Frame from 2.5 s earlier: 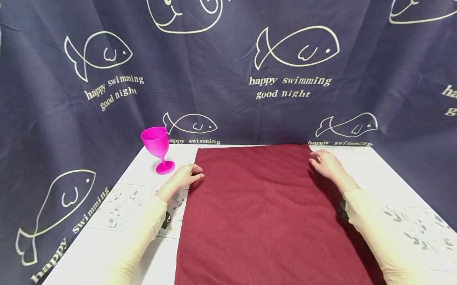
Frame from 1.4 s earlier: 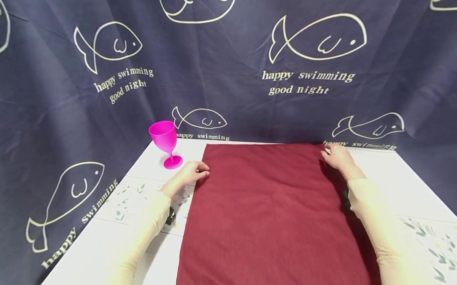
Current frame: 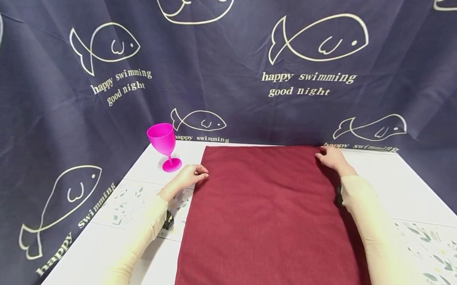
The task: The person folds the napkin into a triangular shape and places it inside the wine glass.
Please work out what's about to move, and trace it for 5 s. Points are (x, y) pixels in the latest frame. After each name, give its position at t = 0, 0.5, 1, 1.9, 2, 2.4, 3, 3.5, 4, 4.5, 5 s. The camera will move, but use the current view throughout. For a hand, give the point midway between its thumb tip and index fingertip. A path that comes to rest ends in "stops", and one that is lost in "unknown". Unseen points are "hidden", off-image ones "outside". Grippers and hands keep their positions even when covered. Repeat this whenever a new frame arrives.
right hand: (323, 150) (327, 151) (328, 150) (324, 152) (324, 152) (323, 157) (328, 153) (328, 147) (329, 139) (328, 136) (322, 141)

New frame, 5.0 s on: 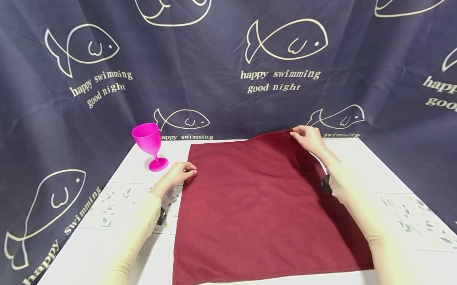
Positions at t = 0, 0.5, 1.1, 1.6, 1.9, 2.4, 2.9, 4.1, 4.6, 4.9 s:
right hand: (296, 132) (291, 139) (279, 148) (269, 159) (266, 164) (259, 174) (256, 182) (249, 195) stops

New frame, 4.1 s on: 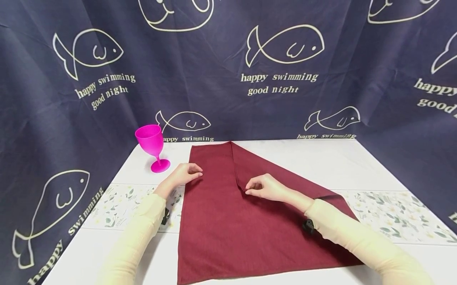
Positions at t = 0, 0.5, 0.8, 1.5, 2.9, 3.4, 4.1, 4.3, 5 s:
right hand: (251, 194) (250, 196) (250, 197) (249, 202) (257, 201) (273, 200) (291, 207) stops

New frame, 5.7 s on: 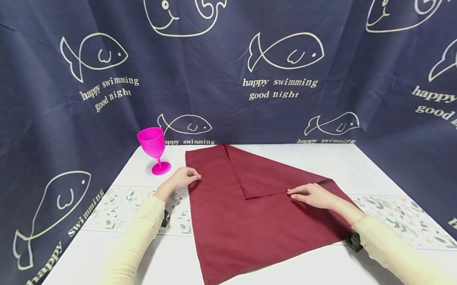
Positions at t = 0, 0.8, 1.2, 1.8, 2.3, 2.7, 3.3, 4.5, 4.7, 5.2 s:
right hand: (295, 196) (297, 202) (296, 197) (295, 190) (292, 197) (291, 190) (292, 184) stops

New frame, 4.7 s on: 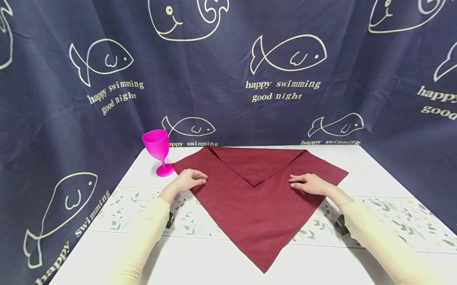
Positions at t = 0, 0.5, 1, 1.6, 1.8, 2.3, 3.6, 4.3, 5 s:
right hand: (295, 183) (296, 186) (296, 187) (294, 183) (295, 182) (294, 181) (293, 178) (274, 173) (259, 176)

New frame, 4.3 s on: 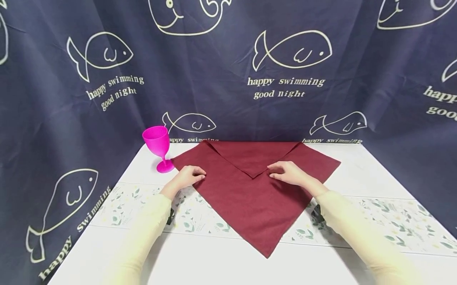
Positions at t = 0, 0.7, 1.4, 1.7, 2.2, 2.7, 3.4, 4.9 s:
right hand: (275, 172) (260, 174) (259, 176) (258, 178) (257, 178) (258, 178) (258, 178) (262, 187)

